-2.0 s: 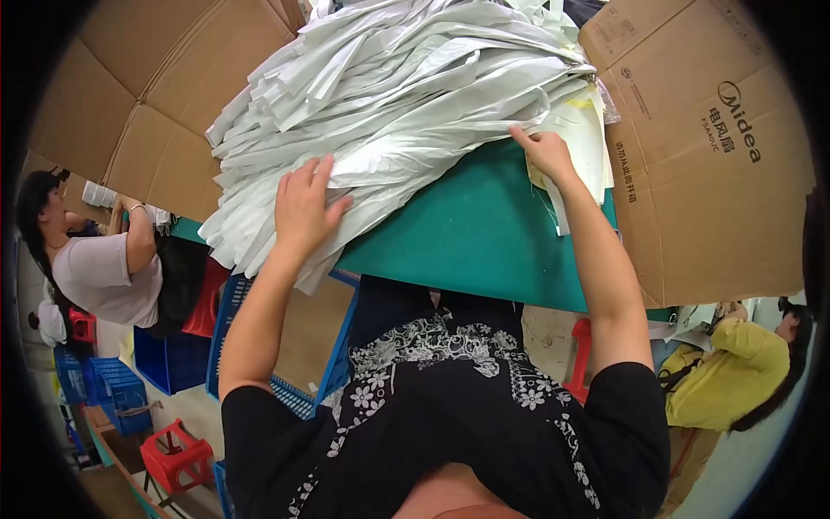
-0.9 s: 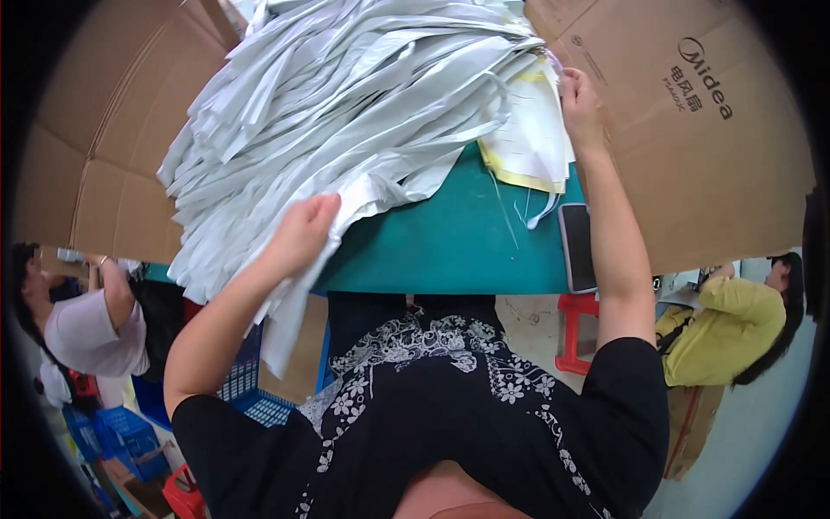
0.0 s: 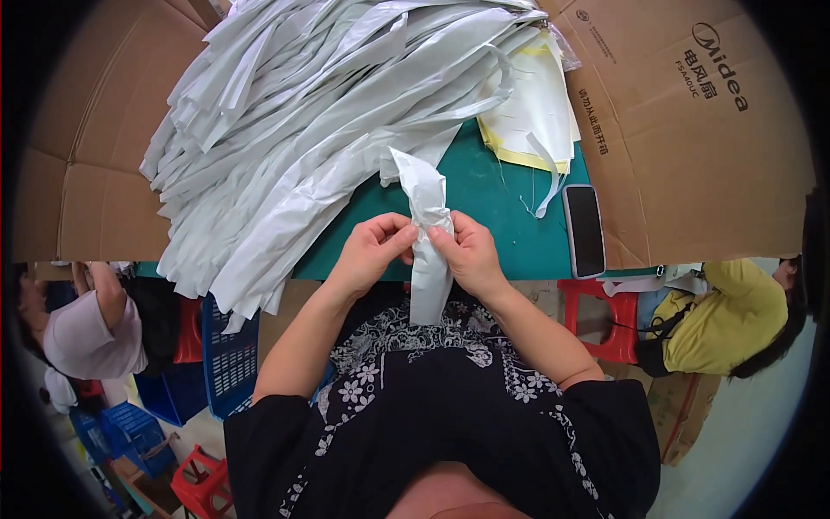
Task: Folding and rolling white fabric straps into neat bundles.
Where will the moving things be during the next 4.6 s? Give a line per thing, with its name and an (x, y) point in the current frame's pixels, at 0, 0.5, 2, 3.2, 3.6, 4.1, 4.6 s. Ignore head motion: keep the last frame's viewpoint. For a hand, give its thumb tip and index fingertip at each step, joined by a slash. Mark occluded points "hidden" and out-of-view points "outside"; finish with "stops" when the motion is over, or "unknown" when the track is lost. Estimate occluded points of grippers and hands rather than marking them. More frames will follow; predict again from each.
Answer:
white wrapped strap with metal clasp: (423, 186) (433, 177) (413, 169) (423, 168) (413, 183) (414, 180) (406, 189)
left hand: (417, 235)/(417, 233) (412, 255)/(417, 249) (404, 233)/(410, 224) (416, 242)/(420, 233) (407, 254)/(424, 250) (398, 258)/(412, 267) (397, 251)/(408, 254)
right hand: (430, 231)/(423, 229) (420, 222)/(416, 208) (406, 188)/(395, 186) (426, 182)/(412, 188) (409, 195)/(402, 205) (410, 193)/(396, 196) (407, 201)/(397, 204)

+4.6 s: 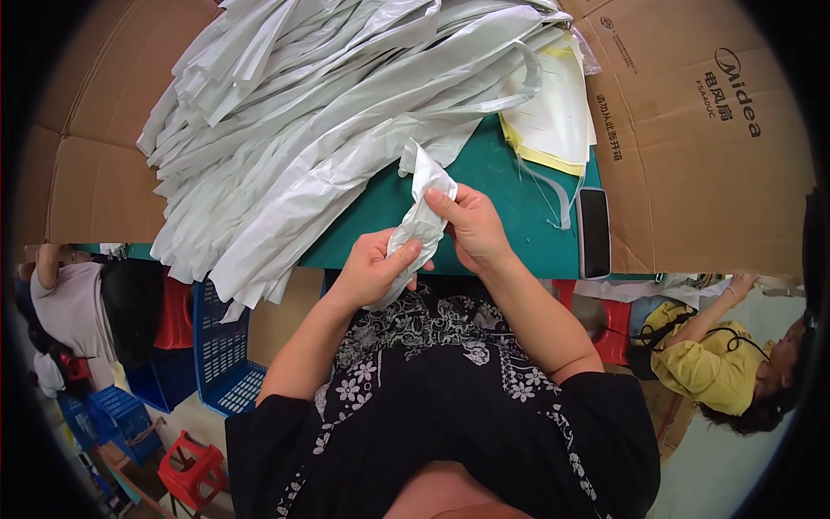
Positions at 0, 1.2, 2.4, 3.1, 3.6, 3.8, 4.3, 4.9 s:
white wrapped strap with metal clasp: (431, 179) (450, 176) (420, 187) (425, 190) (425, 228) (435, 221) (426, 222) (450, 246)
left hand: (417, 242)/(426, 246) (419, 256)/(426, 251) (409, 245)/(418, 256) (381, 301)/(385, 287) (411, 287)/(424, 295) (397, 278)/(418, 281) (410, 298)/(418, 288) (411, 277)/(416, 264)
right hand: (432, 191)/(419, 193) (427, 209)/(424, 201) (418, 230)/(407, 237) (413, 191)/(407, 178) (417, 263)/(398, 243) (428, 268)/(409, 231) (422, 232)/(399, 231) (450, 238)/(421, 237)

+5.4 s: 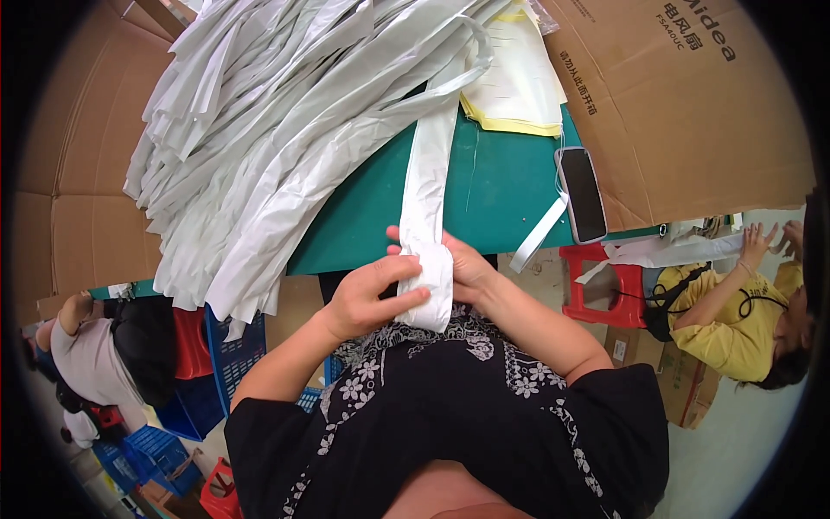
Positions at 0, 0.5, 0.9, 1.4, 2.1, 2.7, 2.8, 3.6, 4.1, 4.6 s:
white wrapped strap with metal clasp: (424, 247) (429, 229) (427, 239) (413, 238) (444, 245) (430, 245) (426, 245) (427, 228) (409, 185) (479, 181)
left hand: (406, 300)/(424, 293) (407, 241)/(387, 217) (413, 279)/(416, 260) (423, 258)/(422, 241) (436, 294)/(439, 264) (431, 242)/(436, 242) (424, 232)/(432, 233) (427, 242)/(427, 223) (394, 196)/(403, 188) (480, 216)/(474, 194)
right hand: (419, 242)/(401, 223) (429, 242)/(412, 234) (424, 239)/(396, 240) (419, 261)/(403, 239) (450, 233)/(422, 228) (435, 245)/(421, 235) (429, 243)/(417, 247) (443, 200)/(415, 187) (515, 135)/(513, 119) (499, 204)/(491, 192)

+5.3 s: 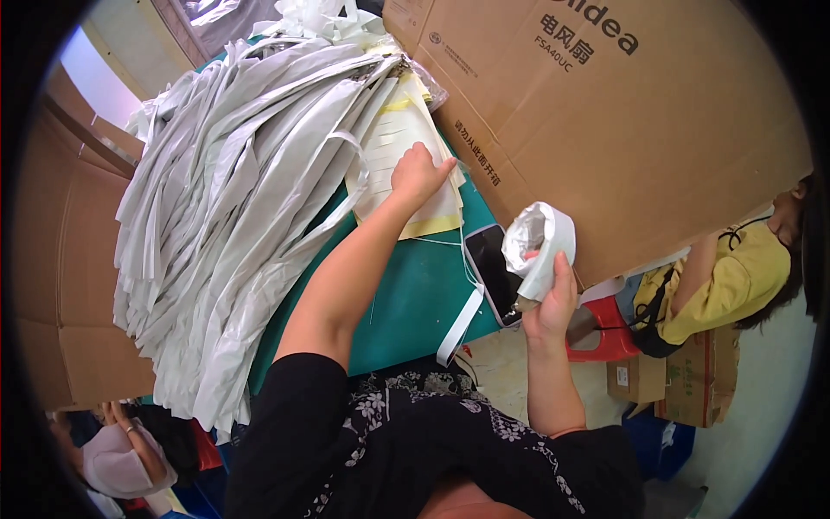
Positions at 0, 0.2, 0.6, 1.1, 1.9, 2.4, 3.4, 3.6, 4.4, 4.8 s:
white wrapped strap with metal clasp: (539, 248) (549, 250) (517, 235) (402, 258) (238, 223) (241, 217) (359, 293) (361, 293) (344, 310) (338, 300)
yellow backing sheet of white stickers: (407, 162) (394, 170) (152, 231) (214, 256) (206, 250) (212, 257) (260, 330) stops
small white sticker strip: hidden hidden hidden hidden (267, 282) (334, 437) (348, 319) (355, 318) (350, 316) (341, 310)
left hand: (453, 162)/(424, 160) (428, 152)/(414, 156) (45, 162)/(61, 151) (225, 217)/(231, 233) (272, 311)/(261, 291) (310, 450)/(312, 443) (363, 314)/(357, 325) (363, 319)/(362, 317) (361, 314)/(340, 285) (358, 309)/(340, 281)
right hand: (568, 255)/(544, 244) (575, 260)/(554, 247) (547, 239)/(524, 232) (424, 253)/(406, 248) (251, 259)/(240, 240) (260, 247)/(243, 233) (374, 295)/(371, 283) (372, 308)/(372, 283) (352, 355)/(342, 323) (350, 341)/(335, 317)

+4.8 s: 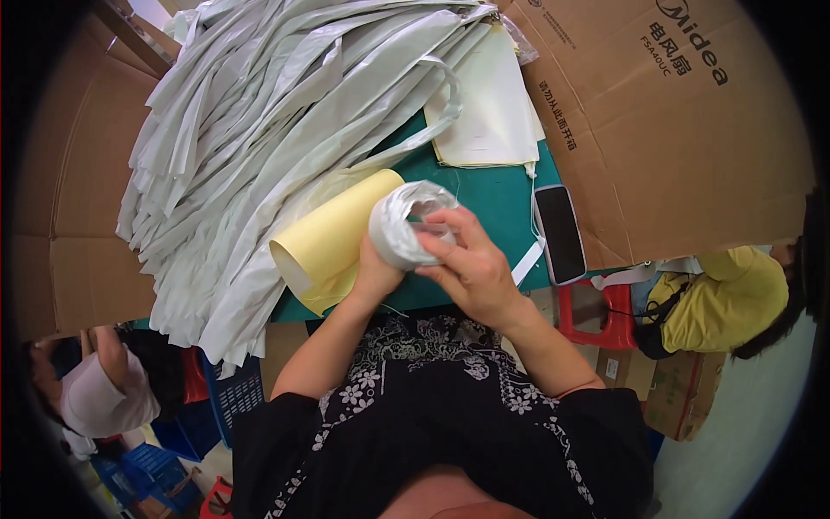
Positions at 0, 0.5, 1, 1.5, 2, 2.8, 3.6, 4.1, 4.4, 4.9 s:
white wrapped strap with metal clasp: (411, 224) (426, 205) (426, 219) (428, 249) (433, 263) (412, 265) (372, 235) (198, 418) (154, 359) (164, 264)
yellow backing sheet of white stickers: (331, 239) (331, 239) (331, 239) (331, 239) (331, 239) (331, 239) (331, 239) (359, 252) (372, 250) (404, 231)
small white sticker strip: (412, 236) (430, 232) (433, 218) (426, 237) hidden hidden hidden hidden hidden hidden
left hand: (423, 240)/(407, 207) (424, 242)/(418, 231) (424, 245)/(421, 238) (412, 253)/(417, 242) (410, 273)/(424, 244) (401, 271)/(403, 258) (384, 293)/(353, 270) (195, 419)/(195, 414) (183, 373)/(170, 370) (178, 287)/(168, 277)
right hand: (425, 270)/(419, 240) (429, 256)/(421, 241) (436, 256)/(435, 178) (428, 255)/(410, 214) (429, 251)/(410, 235) (414, 238)/(403, 240) (399, 286)/(393, 241) (392, 268)/(381, 235) (404, 270)/(396, 235) (446, 242)/(454, 210)

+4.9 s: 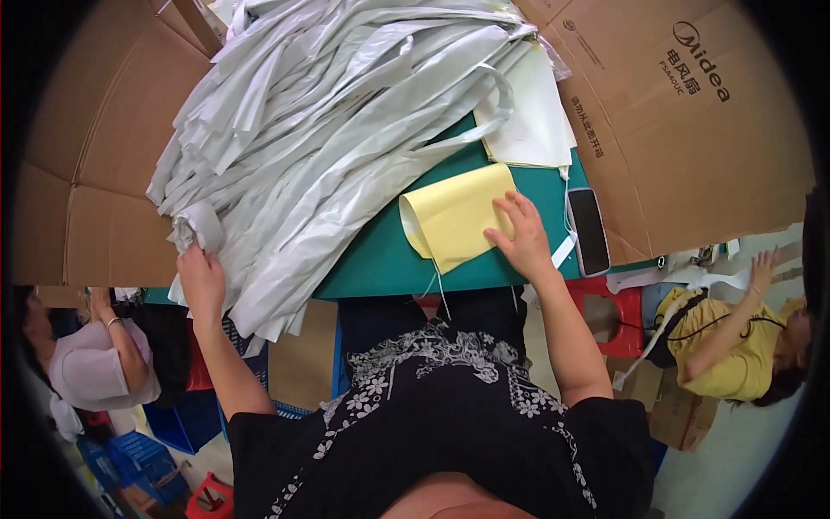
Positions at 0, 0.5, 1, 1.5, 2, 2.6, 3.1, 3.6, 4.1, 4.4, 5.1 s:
yellow backing sheet of white stickers: (458, 215) (476, 223) (504, 197) (338, 50) (331, 99) (358, 138) (382, 175) stops
white wrapped strap: (415, 158) (415, 158) (415, 158) (415, 158) (393, 173) (463, 177) (464, 170) (472, 178) (474, 204) (480, 196) (492, 209)
left hand: (211, 254)/(201, 242) (453, 212)/(458, 206) (416, 232)/(436, 181) (294, 35)/(284, 33) (275, 110)/(267, 103) (422, 220)/(409, 198) (427, 222)/(426, 215) (427, 247)/(432, 230) (448, 293)/(472, 285) (461, 255)/(448, 267) (469, 248)/(455, 267)
right hand: (490, 232)/(499, 203) (515, 199)/(521, 169) (517, 147)/(496, 130) (428, 22)/(416, 25) (356, 198)/(382, 232) (455, 195)/(444, 175) (450, 195)/(444, 194) (491, 176)/(469, 182) (474, 201)/(463, 196) (478, 206)/(470, 198) (489, 261)/(482, 228)

